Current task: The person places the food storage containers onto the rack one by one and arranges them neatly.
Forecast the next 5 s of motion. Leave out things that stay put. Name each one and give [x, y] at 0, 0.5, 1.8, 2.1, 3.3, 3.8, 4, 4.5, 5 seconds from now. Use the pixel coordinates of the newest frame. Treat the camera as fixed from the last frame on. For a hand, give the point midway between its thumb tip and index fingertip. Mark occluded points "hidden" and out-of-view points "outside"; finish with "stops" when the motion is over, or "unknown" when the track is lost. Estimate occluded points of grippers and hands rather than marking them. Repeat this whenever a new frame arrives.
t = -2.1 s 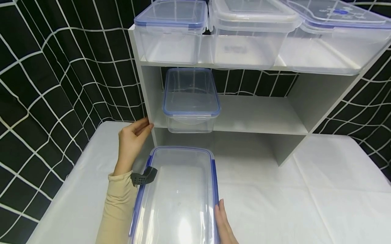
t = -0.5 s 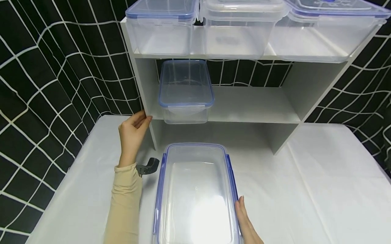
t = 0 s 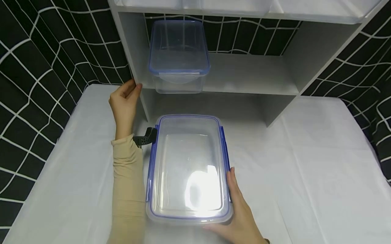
large clear food container with blue lid clips: [189, 168] [190, 167] [196, 168] [201, 166] [210, 173] stops
right hand: [222, 193] [223, 193] [229, 194] [235, 192] [245, 200] [243, 199] [243, 200] [244, 199] [246, 198]

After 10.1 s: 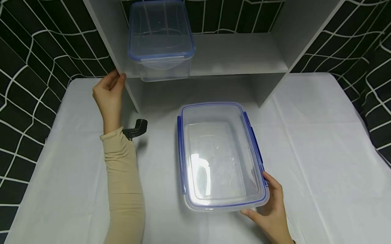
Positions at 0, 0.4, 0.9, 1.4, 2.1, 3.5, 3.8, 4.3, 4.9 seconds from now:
large clear food container with blue lid clips: [220, 156] [219, 155] [217, 154] [216, 152] [214, 150] [253, 95] [250, 76] [248, 62] [250, 54]
right hand: [255, 185] [252, 184] [249, 179] [246, 179] [246, 181] [277, 148] [279, 126] [282, 104] [291, 86]

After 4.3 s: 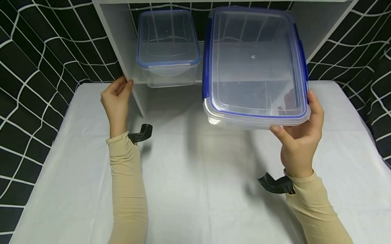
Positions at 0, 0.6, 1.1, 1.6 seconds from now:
large clear food container with blue lid clips: [254, 69] [255, 62] [253, 61] [251, 53]
right hand: [287, 111] [296, 94] [283, 98] [279, 87]

